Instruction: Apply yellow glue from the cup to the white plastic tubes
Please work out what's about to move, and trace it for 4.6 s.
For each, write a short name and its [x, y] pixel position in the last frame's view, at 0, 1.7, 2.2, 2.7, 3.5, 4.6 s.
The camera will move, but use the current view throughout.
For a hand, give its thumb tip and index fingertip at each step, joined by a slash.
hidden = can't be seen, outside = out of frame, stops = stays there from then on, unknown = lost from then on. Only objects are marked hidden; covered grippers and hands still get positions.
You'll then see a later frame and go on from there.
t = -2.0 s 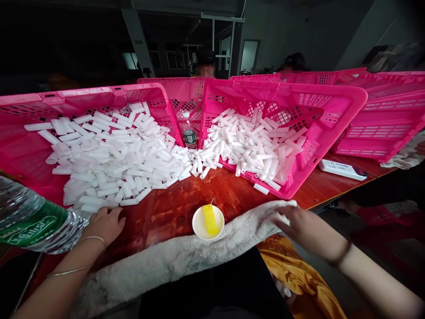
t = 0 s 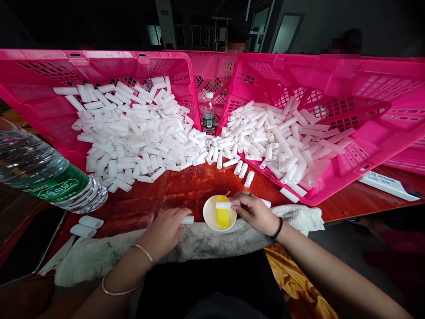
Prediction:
white plastic tube: [224, 206] [251, 266] hidden hidden hidden hidden
translucent tube cap: [186, 220] [244, 274] hidden hidden hidden hidden
white plastic tube: [263, 203] [263, 203] [263, 203] [241, 204] [228, 209] [235, 221]
translucent tube cap: [83, 231] [83, 231] hidden hidden [180, 217] [217, 222]
left hand: [179, 225]/[191, 217] [261, 280]/[259, 291] unknown
right hand: [234, 207]/[229, 206] [247, 247]/[253, 269] [298, 247]/[291, 237] [247, 207]/[238, 195] [235, 213]/[230, 211] [235, 226]/[232, 221]

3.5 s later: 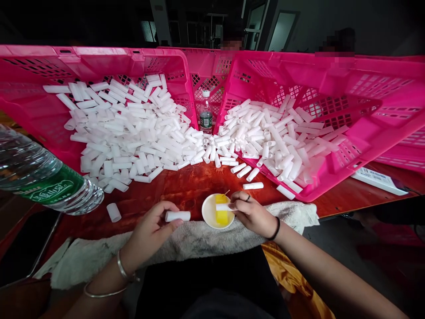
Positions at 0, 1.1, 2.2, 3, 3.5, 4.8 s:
white plastic tube: [226, 207] [233, 218] hidden hidden hidden hidden
translucent tube cap: [178, 216] [214, 221] hidden hidden hidden hidden
white plastic tube: [253, 186] [253, 186] [253, 186] [226, 200] [226, 208] [236, 211]
translucent tube cap: [114, 213] [114, 213] [95, 226] [203, 208] [207, 206] [216, 214]
left hand: [178, 218]/[177, 212] [208, 227]/[213, 215] [97, 226]/[101, 219] [215, 231]/[209, 203] [217, 231]/[212, 201] [206, 216]/[211, 207]
right hand: [232, 211]/[227, 209] [233, 224]/[229, 219] unknown

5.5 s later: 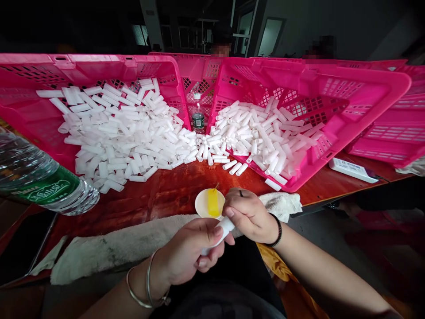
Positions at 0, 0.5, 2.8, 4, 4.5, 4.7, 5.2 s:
orange sack: [274, 266] [274, 266] [294, 267] hidden hidden [295, 255] [295, 255]
white plastic tube: [227, 225] [246, 261] [287, 285] hidden hidden hidden hidden
translucent tube cap: [212, 239] [251, 278] hidden hidden hidden hidden hidden
left hand: [225, 228]/[228, 244] [263, 257]/[264, 276] [244, 234]/[234, 234] [234, 260]/[237, 254] [218, 265]/[222, 259] unknown
right hand: [227, 210]/[232, 223] [255, 238]/[271, 256] [297, 284]/[297, 285] unknown

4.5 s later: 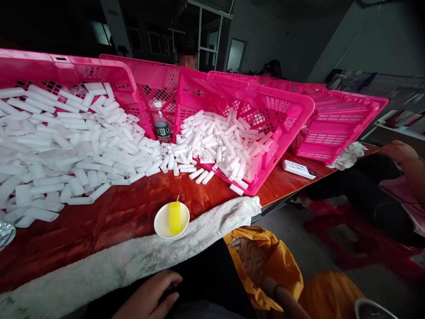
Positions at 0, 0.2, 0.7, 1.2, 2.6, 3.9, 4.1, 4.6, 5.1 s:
white plastic tube: [208, 177] [208, 177] [207, 176] [215, 211] [182, 223] [198, 262] [219, 271] hidden hidden
translucent tube cap: hidden hidden hidden hidden [158, 227] [184, 273] [199, 283] hidden hidden
white plastic tube: hidden hidden hidden [201, 179] [201, 179] [201, 179] [201, 179] [202, 178] [178, 214]

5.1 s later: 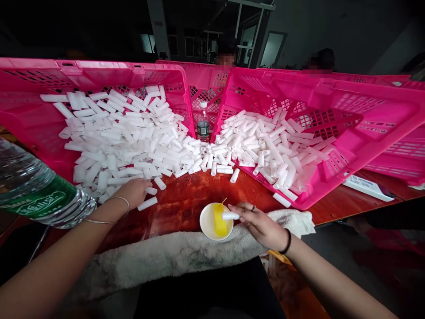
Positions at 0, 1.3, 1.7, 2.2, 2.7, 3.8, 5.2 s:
white plastic tube: [231, 215] [227, 222] [226, 225] [237, 234] [260, 260] hidden hidden
translucent tube cap: [150, 191] [185, 233] [198, 233] [218, 237] [245, 261] hidden hidden
left hand: [149, 192]/[153, 191] [188, 238]/[190, 225] [201, 238]/[202, 224] [217, 242]/[220, 231] [256, 270]/[256, 265] [219, 240]/[208, 199] [219, 242]/[205, 198]
right hand: [241, 217]/[228, 204] [234, 224]/[228, 218] [240, 229]/[234, 227] [237, 225]/[237, 234] [254, 237]/[262, 259] unknown

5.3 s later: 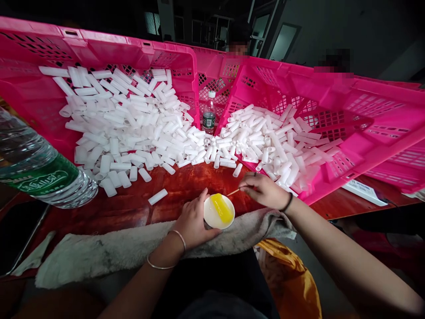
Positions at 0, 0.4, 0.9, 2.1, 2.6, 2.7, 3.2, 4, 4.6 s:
wooden toothpick: [234, 192] hidden hidden [220, 193] stops
translucent tube cap: [158, 197] [158, 197] [158, 197] [158, 196] [180, 215] [184, 212] [207, 210] stops
white plastic tube: [238, 170] [238, 170] [238, 170] [235, 172] [233, 203] [228, 199] [226, 203] stops
left hand: [219, 231]/[208, 189] [219, 232]/[209, 189] [218, 232]/[208, 188] [163, 197]/[162, 195] [172, 221]/[185, 210] [179, 218]/[189, 211] [217, 234]/[213, 202] stops
right hand: [241, 191]/[238, 196] [231, 223]/[233, 226] [236, 226]/[232, 229] [237, 169]/[235, 170] [238, 207]/[236, 200] [232, 206]/[228, 198] stops

